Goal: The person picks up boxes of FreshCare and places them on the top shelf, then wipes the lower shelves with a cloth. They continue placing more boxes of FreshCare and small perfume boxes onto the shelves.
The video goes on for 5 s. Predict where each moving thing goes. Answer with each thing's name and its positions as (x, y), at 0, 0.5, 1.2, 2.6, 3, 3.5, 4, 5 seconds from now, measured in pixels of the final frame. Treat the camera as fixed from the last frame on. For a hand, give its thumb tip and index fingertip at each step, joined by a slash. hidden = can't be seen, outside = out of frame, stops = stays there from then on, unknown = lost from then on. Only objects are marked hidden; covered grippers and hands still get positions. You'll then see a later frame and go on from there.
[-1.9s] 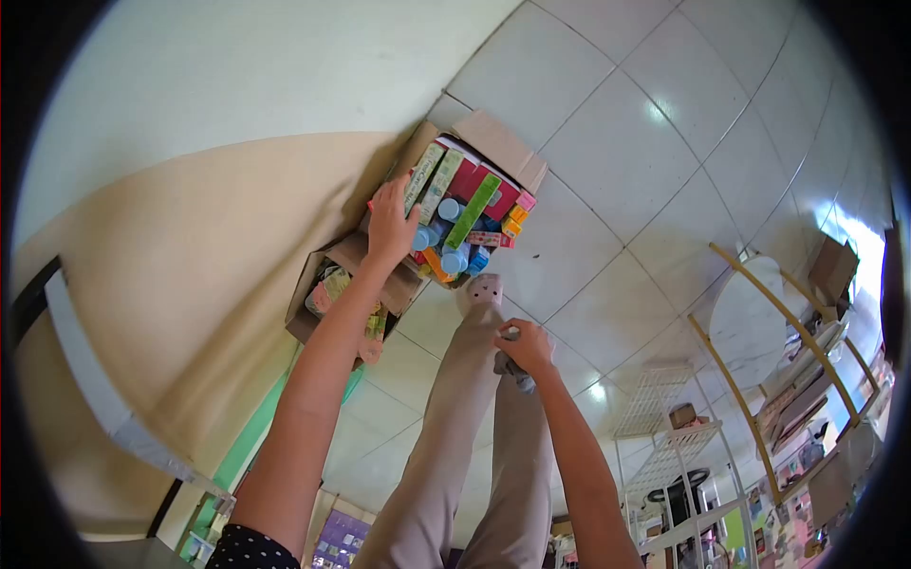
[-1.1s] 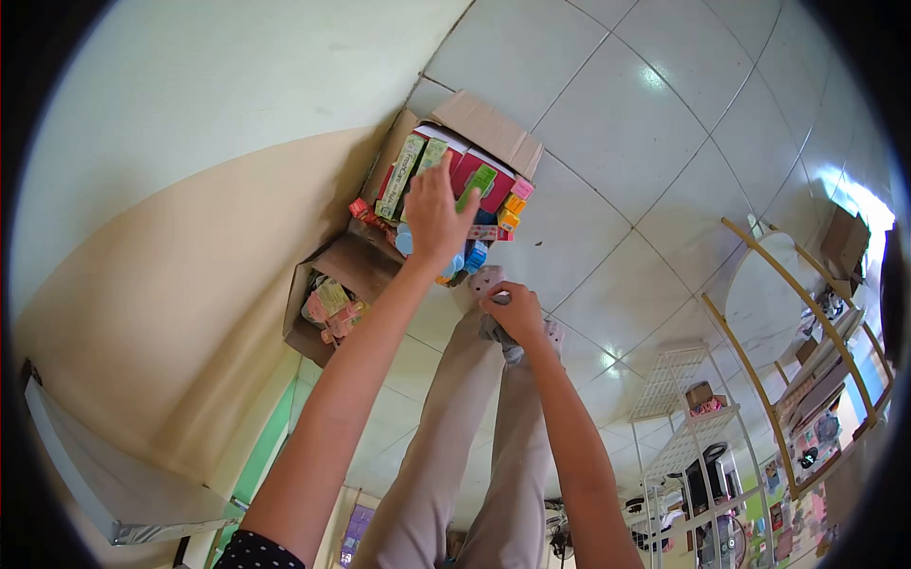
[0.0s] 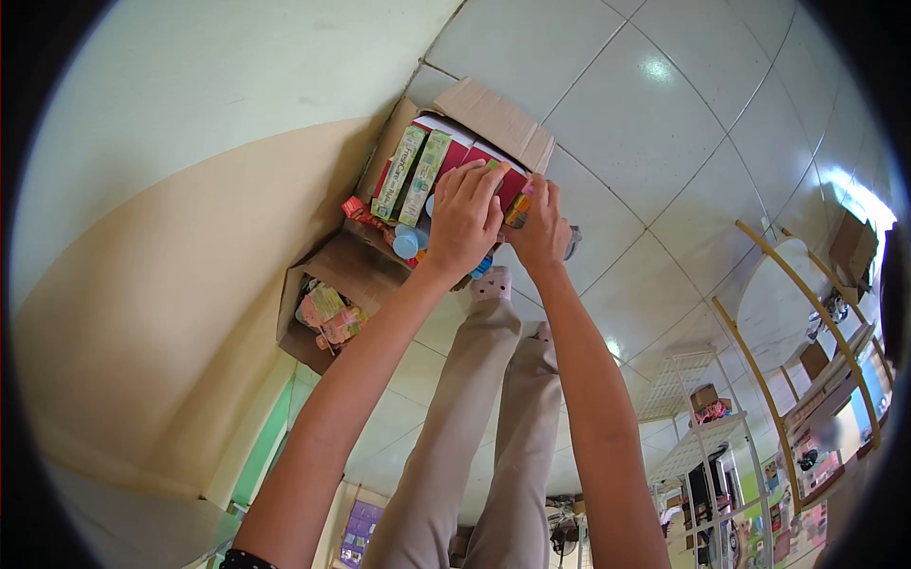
gray cleaning cloth: (571, 240) (563, 253) (526, 238) hidden hidden hidden hidden hidden
long bright green box: (491, 178) (475, 207) stops
left hand: (495, 199)/(506, 166) (410, 249)/(398, 227) (423, 253)/(390, 239) unknown
right hand: (510, 226)/(534, 179) (511, 233)/(545, 187) (510, 235)/(527, 200) unknown

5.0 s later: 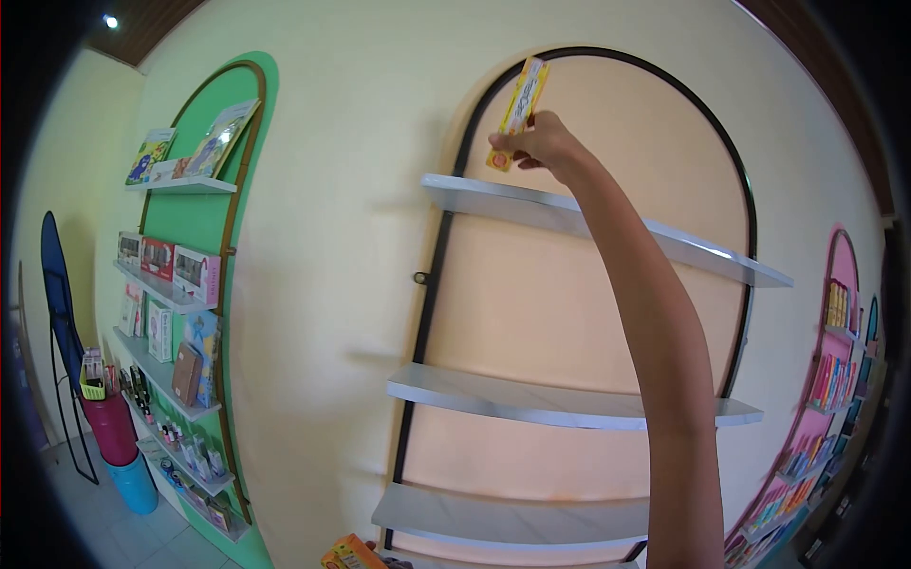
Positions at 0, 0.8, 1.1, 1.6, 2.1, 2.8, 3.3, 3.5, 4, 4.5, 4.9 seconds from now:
gray cleaning cloth: hidden hidden hidden (373, 568) (453, 562) (534, 501) (559, 517) (562, 518) (611, 519) (544, 564) outside
yellow FreshCare box: (518, 114) (466, 133) (465, 132) (414, 154) hidden hidden hidden hidden hidden hidden hidden
yellow FreshCare box: (356, 555) (341, 558) (339, 561) (355, 568) (420, 565) (414, 504) (488, 491) (502, 504) (470, 526) (524, 544) (508, 549)
yellow FreshCare box: (336, 560) (319, 564) (318, 567) (321, 563) (391, 560) (436, 504) (465, 515) (466, 515) (488, 511) stops
left hand: (381, 556)/(369, 525) outside/(356, 546) outside/(358, 553) outside/(354, 538) outside/(425, 532) (445, 499)/(439, 488) (493, 512)/(491, 482) (484, 525)/(496, 495) (495, 510)/(491, 499) (520, 555)/(520, 525) (521, 559)/(507, 528)
right hand: (488, 139)/(511, 136) (457, 168)/(471, 160) (458, 169)/(471, 166) (518, 352)/(528, 322) outside/(450, 541) (583, 484)/(570, 480) (591, 480)/(579, 485) (595, 482)/(584, 486) (662, 489)/(643, 478) outside/(539, 553) outside/(523, 562)

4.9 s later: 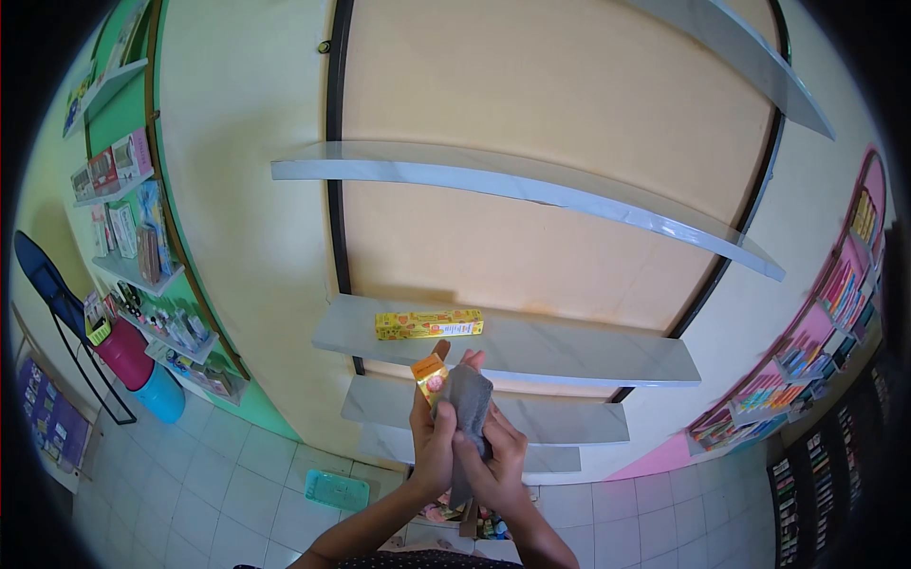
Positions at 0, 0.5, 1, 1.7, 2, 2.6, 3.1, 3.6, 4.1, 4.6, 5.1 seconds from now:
gray cleaning cloth: (467, 418) (463, 443) (504, 440) (464, 420) (483, 399) (463, 452) (441, 403) (458, 433) (439, 433) (347, 423) (274, 424)
yellow FreshCare box: (433, 384) (425, 379) (436, 446) (437, 409) (449, 421) (497, 401) (483, 400) (485, 405) (494, 383) hidden hidden
left hand: (439, 403)/(443, 350) (403, 355)/(427, 316) (433, 473)/(426, 429) (458, 428)/(413, 389) (456, 448)/(396, 391) (489, 434)/(460, 357) (468, 416)/(412, 354) (457, 407)/(439, 368) (442, 420)/(404, 363) (337, 435)/(319, 385) (272, 452)/(265, 416)
right hand: (457, 440)/(460, 403) (448, 441)/(456, 423) (502, 455)/(500, 427) (476, 420)/(483, 387) (494, 404)/(488, 381) (508, 390)/(513, 355) (521, 414)/(516, 399) (490, 428)/(545, 394) (504, 387)/(549, 325) outside outside

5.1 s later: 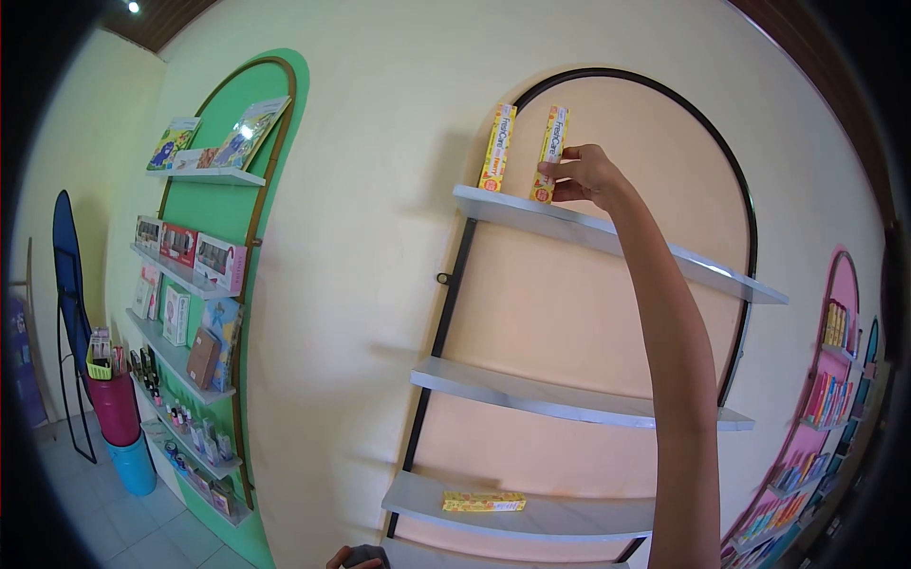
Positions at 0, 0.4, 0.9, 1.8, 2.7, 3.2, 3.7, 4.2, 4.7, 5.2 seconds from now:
gray cleaning cloth: (366, 556) (358, 557) (356, 556) (364, 559) outside outside (453, 546) (462, 567) (468, 559) (458, 543)
yellow FreshCare box: (549, 154) (537, 156) (532, 156) (523, 153) stops
yellow FreshCare box: (483, 502) (483, 502) (483, 502) (483, 502) (483, 502) (481, 502) (499, 551) (517, 541) (517, 547) (489, 567)
left hand: outside/(350, 549) outside/(342, 550) outside/(345, 548) outside/(348, 548) outside/(339, 551) outside/(393, 557) (466, 559)/(477, 535) outside/(462, 534) (491, 559)/(460, 521) (477, 550)/(455, 519)
right hand: (540, 169)/(549, 164) (531, 173)/(537, 173) (533, 188)/(536, 184) (523, 184)/(527, 182) (587, 242)/(612, 212) (498, 513)/(503, 488) (491, 561)/(506, 536) (552, 528)/(553, 518) (549, 547)/(547, 534) outside

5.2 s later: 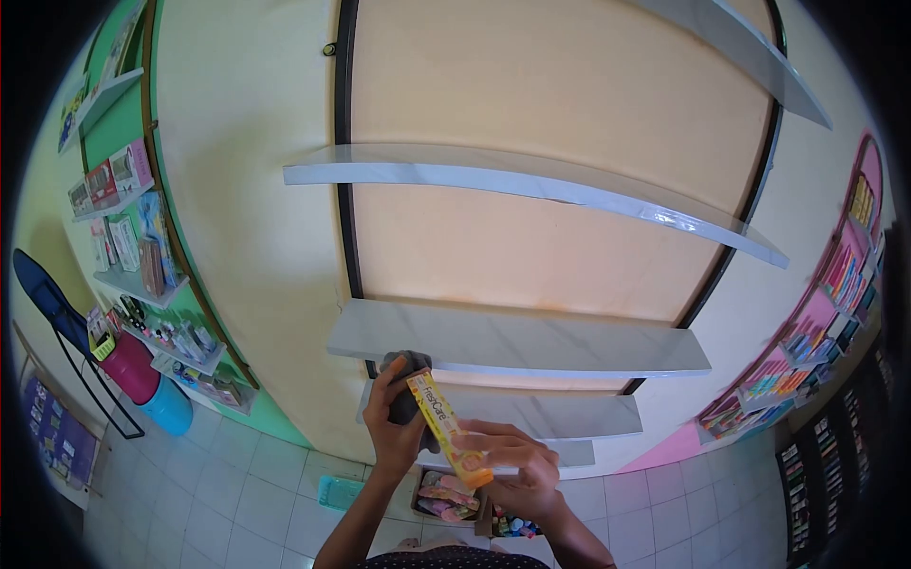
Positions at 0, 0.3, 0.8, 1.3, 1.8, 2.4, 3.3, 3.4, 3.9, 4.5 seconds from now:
gray cleaning cloth: (407, 394) (403, 395) (442, 411) (428, 409) (436, 423) (367, 418) (336, 436) stops
yellow FreshCare box: (448, 427) (464, 417) (482, 420) (511, 418) (483, 421) outside outside outside outside outside
left hand: (434, 402)/(399, 362) (432, 402)/(385, 351) (476, 440)/(427, 377) (459, 437)/(421, 392) (457, 433)/(420, 361) (345, 451)/(359, 393) (306, 465)/(327, 411) (305, 466)/(325, 411) (299, 465)/(323, 411) (298, 461)/(323, 407)
right hand: (469, 468)/(477, 455) (495, 454)/(516, 446) (483, 447)/(503, 421) (533, 420)/(554, 402) (521, 460)/(528, 442) outside outside outside outside outside

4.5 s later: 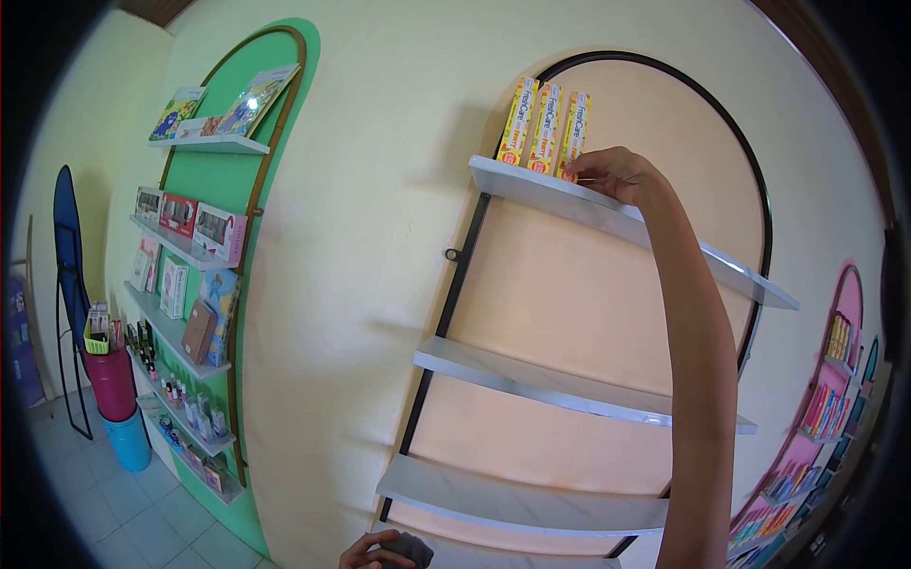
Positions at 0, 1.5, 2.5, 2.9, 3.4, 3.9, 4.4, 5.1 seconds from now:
gray cleaning cloth: (406, 551) (595, 491) (534, 374) (659, 491) outside outside outside outside
left hand: (380, 565)/(394, 530) outside/(497, 518) outside/(387, 551) outside/(426, 552) outside outside outside outside
right hand: (570, 171)/(569, 166) (616, 500)/(609, 467) (553, 388)/(527, 362) (647, 499)/(652, 466) outside outside outside outside

